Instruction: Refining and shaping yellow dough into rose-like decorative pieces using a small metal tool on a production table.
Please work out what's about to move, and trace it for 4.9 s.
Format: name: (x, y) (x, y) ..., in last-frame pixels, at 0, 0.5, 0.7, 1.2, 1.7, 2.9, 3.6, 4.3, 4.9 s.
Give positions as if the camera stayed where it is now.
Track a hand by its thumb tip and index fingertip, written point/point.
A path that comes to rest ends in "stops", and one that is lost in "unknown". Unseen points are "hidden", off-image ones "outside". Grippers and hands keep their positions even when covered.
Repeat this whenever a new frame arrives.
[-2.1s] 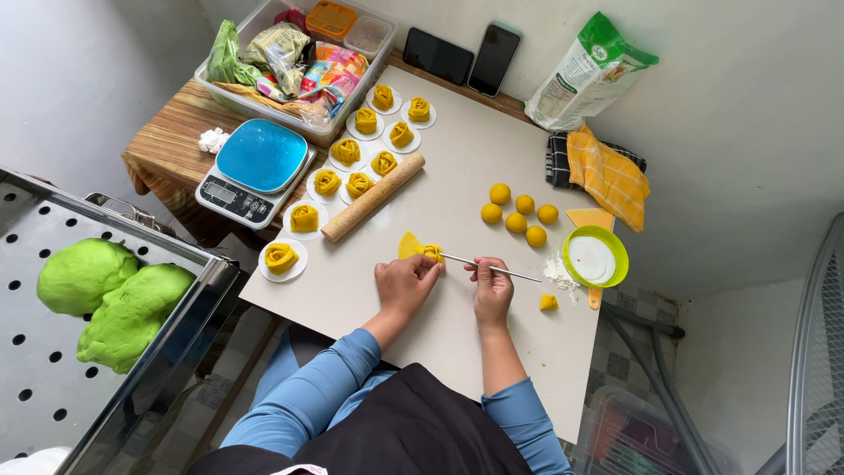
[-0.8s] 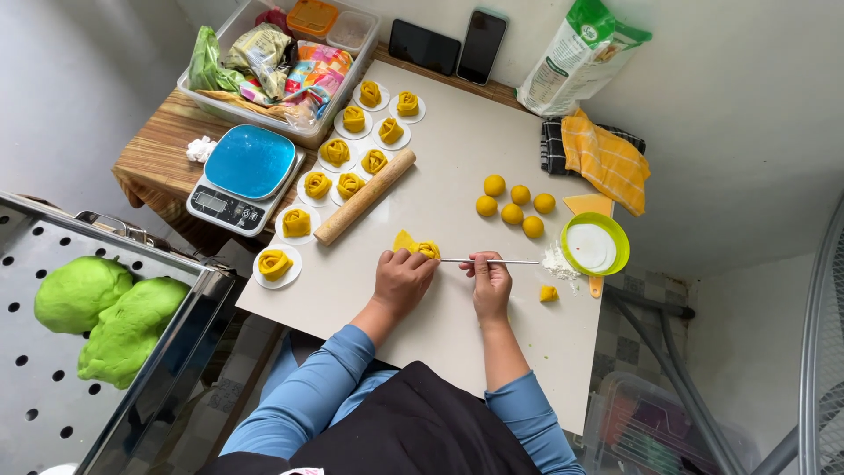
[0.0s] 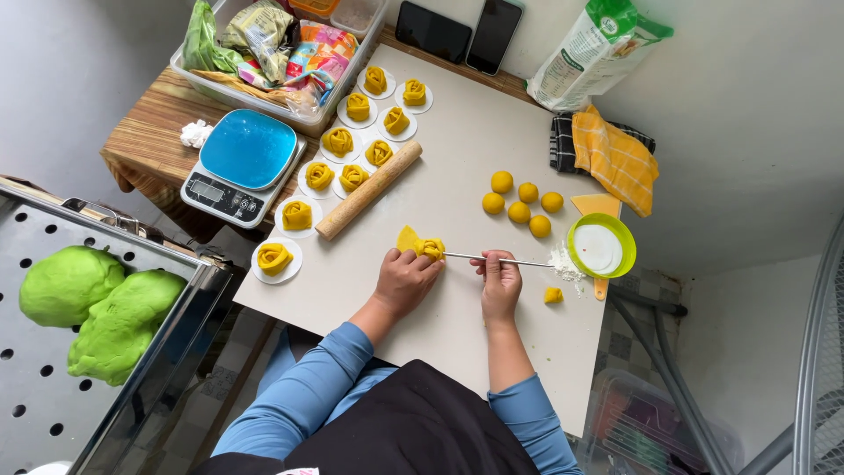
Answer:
thin metal rod tool: (497, 260) (494, 261) (490, 262) (490, 269) (481, 273) (472, 283) stops
right hand: (493, 251)/(482, 255) (487, 254)/(476, 260) (483, 255)/(473, 262) (484, 259)/(472, 267) (476, 264)/(465, 271) (460, 271)/(452, 276) stops

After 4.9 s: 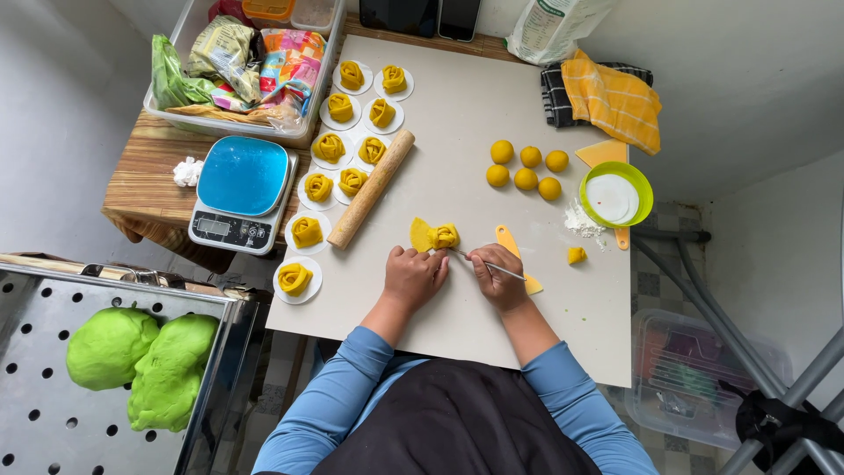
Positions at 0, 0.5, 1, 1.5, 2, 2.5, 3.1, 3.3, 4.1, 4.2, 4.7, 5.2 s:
thin metal rod tool: (489, 265) (490, 262) (493, 259) (501, 253) (498, 255) (490, 264) (501, 271) (516, 228) (430, 257) (428, 248) (417, 261) (418, 270)
yellow dough rose: (442, 236) (442, 236) (441, 235) (440, 235) (440, 235) (441, 235) (439, 233) (439, 233) (436, 229) (436, 228) (400, 234) (400, 234)
left hand: (446, 260)/(441, 255) (449, 261)/(445, 256) (451, 264)/(449, 256) (448, 262)/(446, 253) (448, 262)/(446, 252) (444, 267)/(442, 253) (429, 272)/(427, 265) (419, 260)/(412, 232) (420, 255)/(417, 227) (419, 258)/(413, 231) (423, 289)/(410, 284) (420, 288)/(409, 284)
right hand: (474, 254)/(470, 259) (476, 252)/(471, 257) (483, 248)/(476, 256) (489, 244)/(480, 250) (484, 245)/(476, 251) (472, 254)/(466, 258) (486, 262)/(481, 266) (519, 236)/(513, 251) (429, 262)/(424, 249) (428, 263)/(422, 248) (410, 251)/(411, 224) (414, 262)/(425, 222)

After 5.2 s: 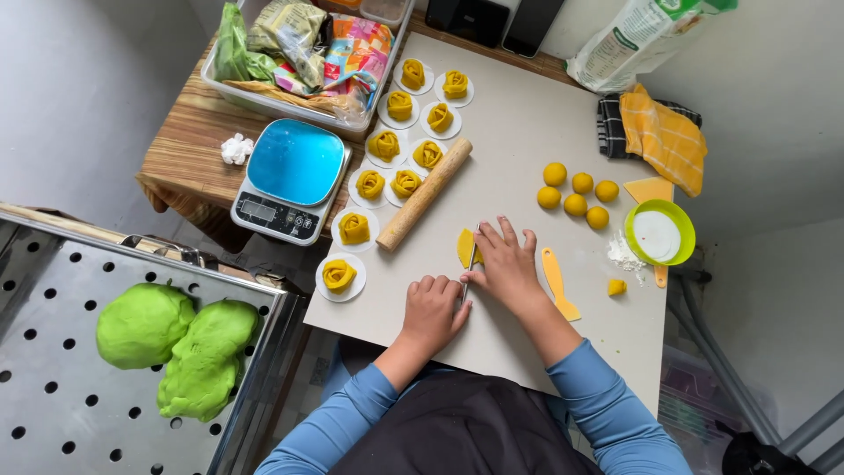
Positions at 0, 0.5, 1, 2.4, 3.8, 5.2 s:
thin metal rod tool: (466, 285) (462, 282) (463, 281) (451, 281) (446, 268) (439, 258)
left hand: (467, 303)/(456, 298) (462, 301)/(454, 298) (462, 300)/(454, 297) (455, 283)/(444, 288) (448, 271)/(437, 272) (444, 255)/(440, 259)
right hand: (462, 276)/(477, 237) (457, 273)/(472, 229) (459, 279)/(476, 229) (450, 269)/(467, 224) (478, 237)/(481, 231) (468, 223)/(480, 220)

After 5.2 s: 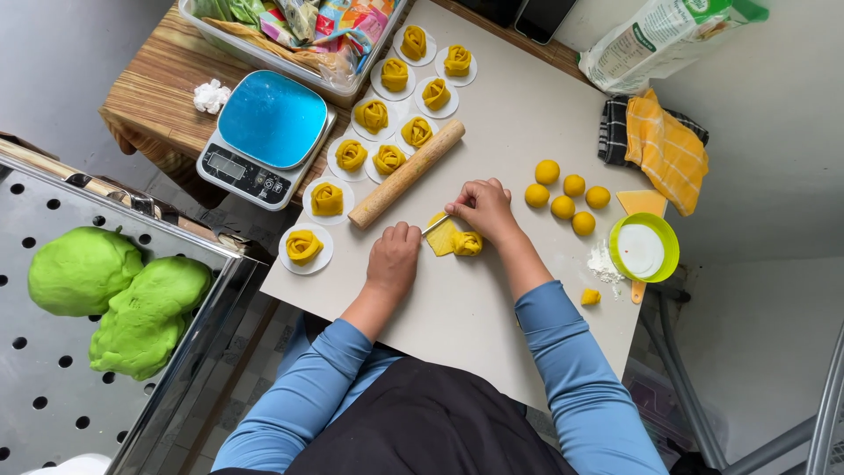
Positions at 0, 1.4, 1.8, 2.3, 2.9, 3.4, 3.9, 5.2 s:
thin metal rod tool: (411, 241) (405, 230) (406, 231) (413, 238) (422, 253) (418, 250) (411, 234) (460, 266)
left hand: (417, 239)/(411, 243) (408, 220)/(410, 216) (410, 220)/(410, 221) (417, 244)/(422, 232) (450, 280)/(440, 248) (460, 288)/(434, 241) (455, 263)/(416, 215) (440, 241)/(449, 213)
right hand: (446, 209)/(459, 207) (436, 193)/(456, 198) (442, 199)/(454, 200) (456, 216)/(463, 214) (458, 219)/(457, 214) (457, 218)/(459, 212) (442, 197)/(456, 199) (464, 289)/(464, 270)

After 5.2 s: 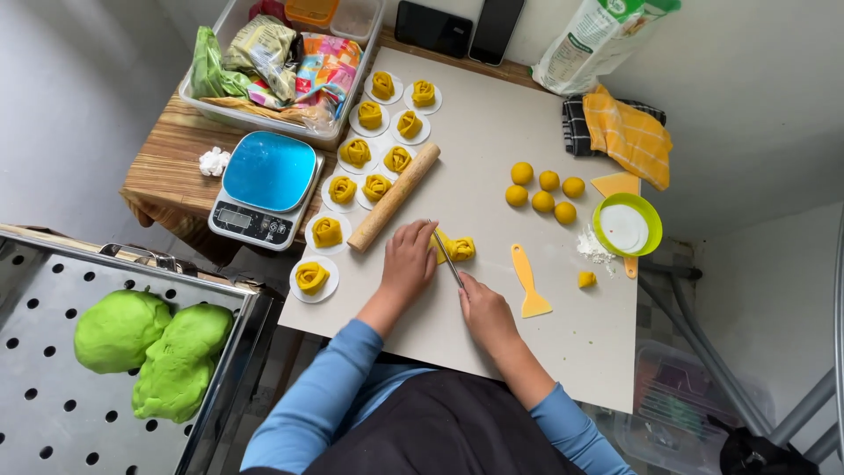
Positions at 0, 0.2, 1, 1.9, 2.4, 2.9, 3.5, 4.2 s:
thin metal rod tool: (455, 270) (453, 270) (443, 267) (448, 273) (445, 275) (441, 279) (488, 312) (525, 264)
left hand: (433, 251)/(436, 224) (448, 251)/(455, 225) (417, 286)/(438, 242) (424, 285)/(437, 238) (416, 296)/(428, 248) (412, 305)/(420, 260) (413, 276)/(408, 252) (425, 229)/(421, 227)
right hand: (463, 290)/(460, 273) (465, 293)/(460, 274) (461, 304)/(457, 277) (457, 280)/(456, 283) (454, 282)/(456, 290) (454, 286)/(453, 292) (503, 301)/(493, 300) (445, 220)/(438, 214)

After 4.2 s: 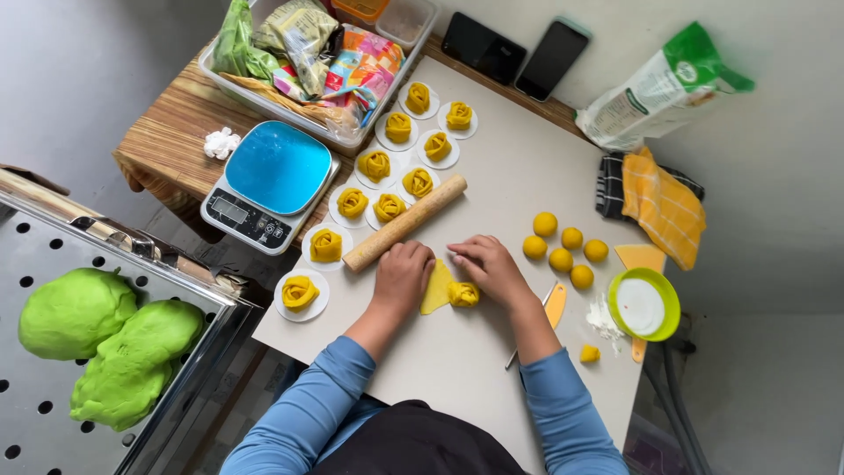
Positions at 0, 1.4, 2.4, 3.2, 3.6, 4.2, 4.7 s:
yellow dough rose: (458, 293) (473, 283) (474, 283) (469, 285) (471, 283) (473, 287) (472, 295)
left hand: (433, 263)/(428, 261) (454, 308)/(451, 301) (459, 305)/(447, 291) (458, 306)/(443, 288) (465, 309)/(444, 283) (460, 316)/(447, 279) (460, 308)/(455, 268)
right hand: (456, 261)/(450, 253) (451, 264)/(457, 268) (466, 266)/(467, 265) (464, 277)/(466, 260) (464, 276)/(468, 258) (497, 248)/(497, 244) (514, 345)/(520, 346)

